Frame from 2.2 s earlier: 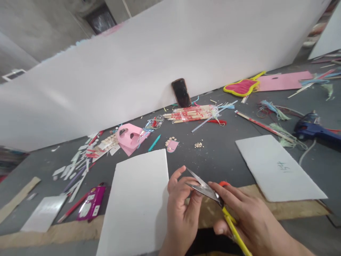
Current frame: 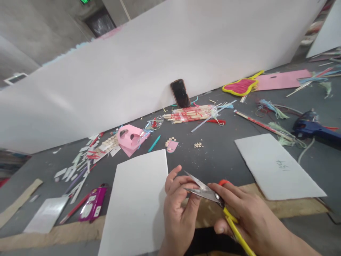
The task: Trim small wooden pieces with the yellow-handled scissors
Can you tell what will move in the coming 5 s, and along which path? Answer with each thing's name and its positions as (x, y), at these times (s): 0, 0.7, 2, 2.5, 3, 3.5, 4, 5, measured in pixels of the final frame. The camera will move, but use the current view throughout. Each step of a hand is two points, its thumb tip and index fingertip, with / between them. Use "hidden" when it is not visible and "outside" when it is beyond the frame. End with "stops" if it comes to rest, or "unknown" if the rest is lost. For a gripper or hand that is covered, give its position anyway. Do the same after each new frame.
right hand: (213, 221)/(208, 187) (213, 222)/(209, 188) (213, 228)/(206, 187) (213, 213)/(208, 189) (211, 229)/(208, 188) (215, 216)/(209, 194) (210, 230)/(207, 187) (211, 230)/(207, 189)

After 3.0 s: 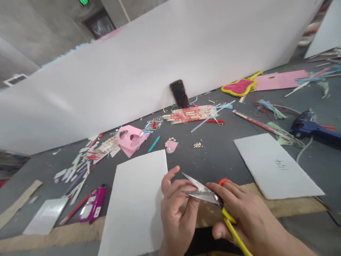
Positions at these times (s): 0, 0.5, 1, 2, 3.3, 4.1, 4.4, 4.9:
left hand: (194, 192)/(201, 195) (196, 192)/(199, 198) (195, 193)/(201, 196) (195, 192)/(200, 195) (198, 192)/(205, 203) (198, 193)/(202, 200) stops
right hand: (210, 228)/(208, 187) (214, 216)/(208, 193) (210, 229)/(207, 187) (211, 229)/(207, 188) (213, 219)/(208, 198) (212, 223)/(206, 185) (215, 217)/(207, 191) (210, 233)/(208, 183)

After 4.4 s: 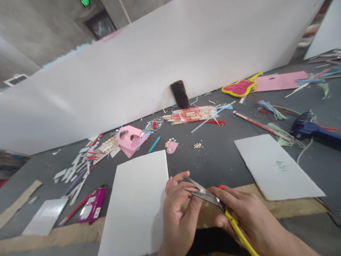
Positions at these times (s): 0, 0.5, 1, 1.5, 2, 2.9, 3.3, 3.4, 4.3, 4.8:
yellow-handled scissors: (222, 206) (221, 203) (221, 205) (220, 202) (220, 204) (209, 153) (209, 150) (210, 152) (210, 156) (210, 156)
left hand: (197, 193)/(203, 201) (197, 194)/(202, 199) (200, 192)/(204, 199) (195, 190)/(200, 192) (195, 190)/(200, 195) (186, 149)/(191, 151) (191, 147)/(193, 148) (192, 150)/(194, 150) (193, 154)/(194, 152) (193, 152)/(194, 154)
right hand: (215, 218)/(207, 192) (211, 234)/(209, 184) (215, 217)/(207, 190) (211, 222)/(208, 185) (213, 214)/(206, 187) (202, 162)/(200, 148) (204, 165)/(200, 142) (205, 167)/(201, 144) (205, 160)/(203, 152) (203, 171)/(200, 146)

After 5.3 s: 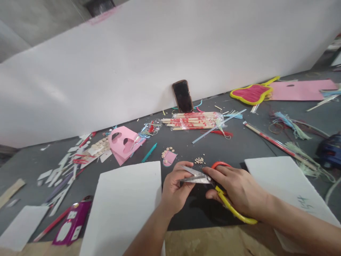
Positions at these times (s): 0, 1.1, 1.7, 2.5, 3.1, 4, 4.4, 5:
yellow-handled scissors: (214, 183) (214, 183) (215, 184) (215, 184) (214, 182) (216, 183) (215, 183) (230, 227)
left hand: (196, 178)/(197, 181) (195, 177)/(197, 177) (198, 178)/(198, 178) (196, 179)/(199, 181) (196, 176)/(195, 175) (197, 177)/(197, 178) (193, 175)/(196, 176) (186, 217)/(194, 223)
right hand: (207, 192)/(204, 171) (206, 192)/(205, 169) (208, 189)/(209, 177) (206, 197)/(204, 170) (206, 188)/(206, 171) (208, 189)/(207, 175) (210, 193)/(205, 175) (221, 239)/(209, 202)

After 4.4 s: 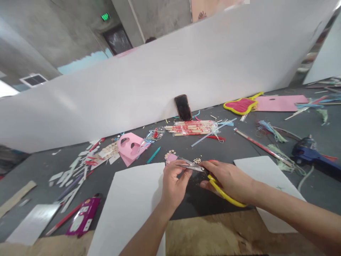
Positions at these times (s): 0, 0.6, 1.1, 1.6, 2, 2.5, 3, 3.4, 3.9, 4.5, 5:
yellow-handled scissors: (208, 174) (218, 203) (220, 221) (222, 223) (223, 224) (222, 222) (216, 227) stops
small wooden stick: hidden (185, 194) (188, 201) (190, 205) (189, 205) (191, 205) hidden hidden hidden hidden hidden
left hand: (190, 167)/(193, 169) (185, 195)/(191, 202) (187, 204)/(191, 205) (189, 208)/(193, 212) (188, 208)/(193, 212) (190, 208)/(195, 214) (195, 211)/(200, 214) (194, 210)/(194, 210) (187, 212)/(196, 214) (185, 212)/(195, 214) (190, 210)/(195, 212)
right hand: (204, 182)/(200, 170) (211, 211)/(203, 187) (222, 231)/(211, 202) (225, 231)/(213, 203) (225, 232)/(214, 203) (223, 232)/(212, 202) (218, 237)/(207, 206) (211, 237)/(202, 204) (207, 244)/(203, 205) (207, 241)/(204, 204) (213, 233)/(202, 205)

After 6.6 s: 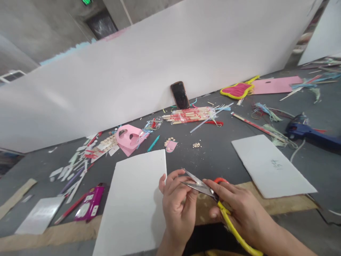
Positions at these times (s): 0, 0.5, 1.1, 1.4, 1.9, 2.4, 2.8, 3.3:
left hand: (192, 186)/(199, 190) (192, 185)/(199, 188) (194, 183)/(197, 186) (189, 185)/(196, 190) (194, 184)/(199, 189) (191, 184)/(198, 187) (189, 182)/(195, 189) (191, 183)/(195, 184)
right hand: (212, 207)/(204, 181) (210, 210)/(204, 181) (211, 201)/(205, 181) (211, 206)/(204, 181) (210, 206)/(204, 182) (212, 205)/(205, 184) (210, 205)/(204, 181) (220, 201)/(205, 176)

